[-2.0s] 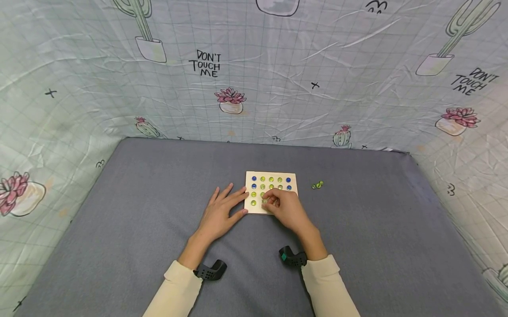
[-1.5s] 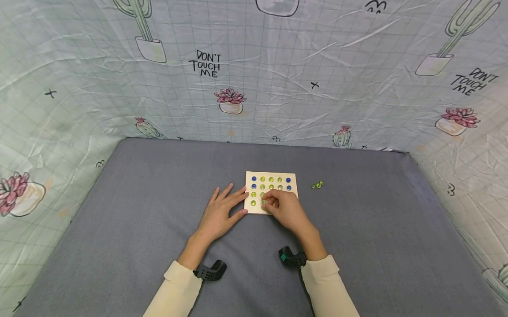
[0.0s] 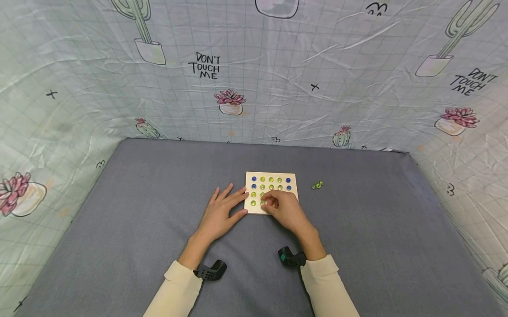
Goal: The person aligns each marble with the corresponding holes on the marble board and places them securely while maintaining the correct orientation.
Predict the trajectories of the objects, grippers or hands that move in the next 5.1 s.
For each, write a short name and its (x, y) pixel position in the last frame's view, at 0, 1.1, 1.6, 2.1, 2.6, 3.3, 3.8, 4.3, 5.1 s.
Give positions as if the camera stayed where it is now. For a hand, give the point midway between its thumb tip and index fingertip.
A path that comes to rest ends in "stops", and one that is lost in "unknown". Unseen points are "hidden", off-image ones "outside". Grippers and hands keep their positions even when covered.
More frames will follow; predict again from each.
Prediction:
right hand: (260, 204) (286, 188) (301, 185) (312, 186) (313, 187) (311, 189) (311, 191) (311, 192) (306, 192)

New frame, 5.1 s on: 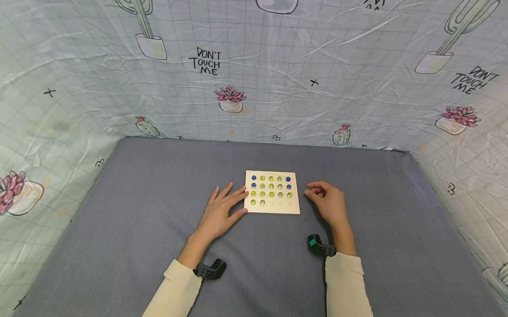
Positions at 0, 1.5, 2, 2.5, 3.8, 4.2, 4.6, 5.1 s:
green glass marble: (307, 188) (291, 195) (284, 198) (279, 200) hidden (272, 202) stops
right hand: (306, 190) (289, 197) (282, 200) (277, 202) unknown

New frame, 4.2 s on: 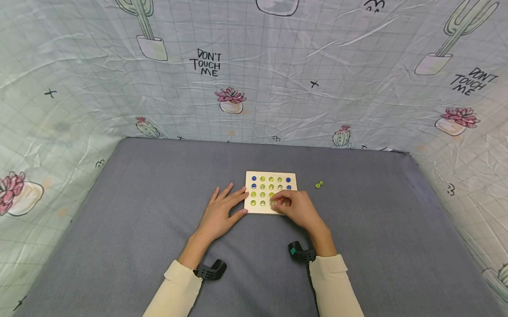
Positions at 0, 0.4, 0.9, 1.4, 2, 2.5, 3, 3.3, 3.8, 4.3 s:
right hand: (270, 205) (270, 205) (273, 199) (286, 189) (301, 184) (310, 183) (314, 185) stops

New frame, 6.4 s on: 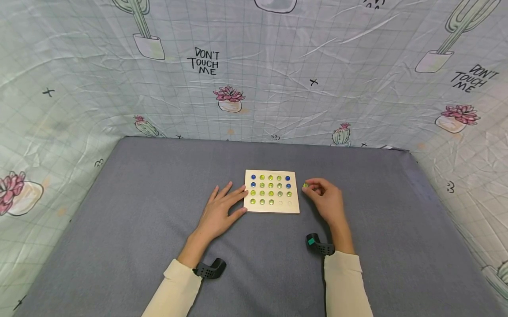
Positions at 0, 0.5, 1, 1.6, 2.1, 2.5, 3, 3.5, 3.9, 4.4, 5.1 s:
yellow-green glass marble: (305, 186) (297, 189) (290, 192) (285, 197) (283, 200) stops
right hand: (303, 186) (296, 190) (289, 193) (283, 200) (281, 202) (279, 203) (279, 204) (279, 203) (281, 201) (290, 192) (306, 182)

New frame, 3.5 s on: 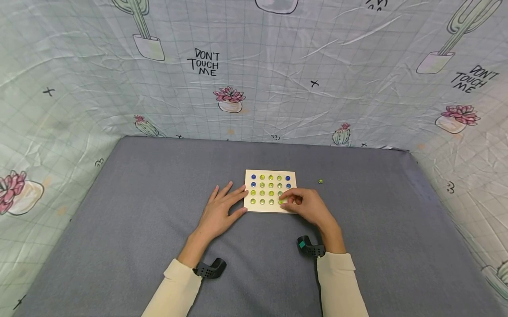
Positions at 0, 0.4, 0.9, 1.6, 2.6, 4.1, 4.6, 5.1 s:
right hand: (280, 204) (282, 202) (291, 193) (306, 182) (318, 182) (315, 186) stops

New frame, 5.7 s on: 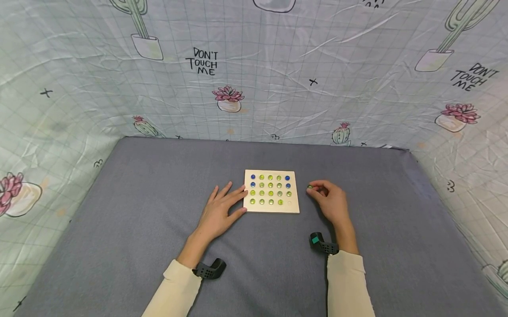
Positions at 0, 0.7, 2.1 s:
green glass marble: (310, 187) (300, 193) (291, 202)
right hand: (308, 188) (298, 194) (289, 203)

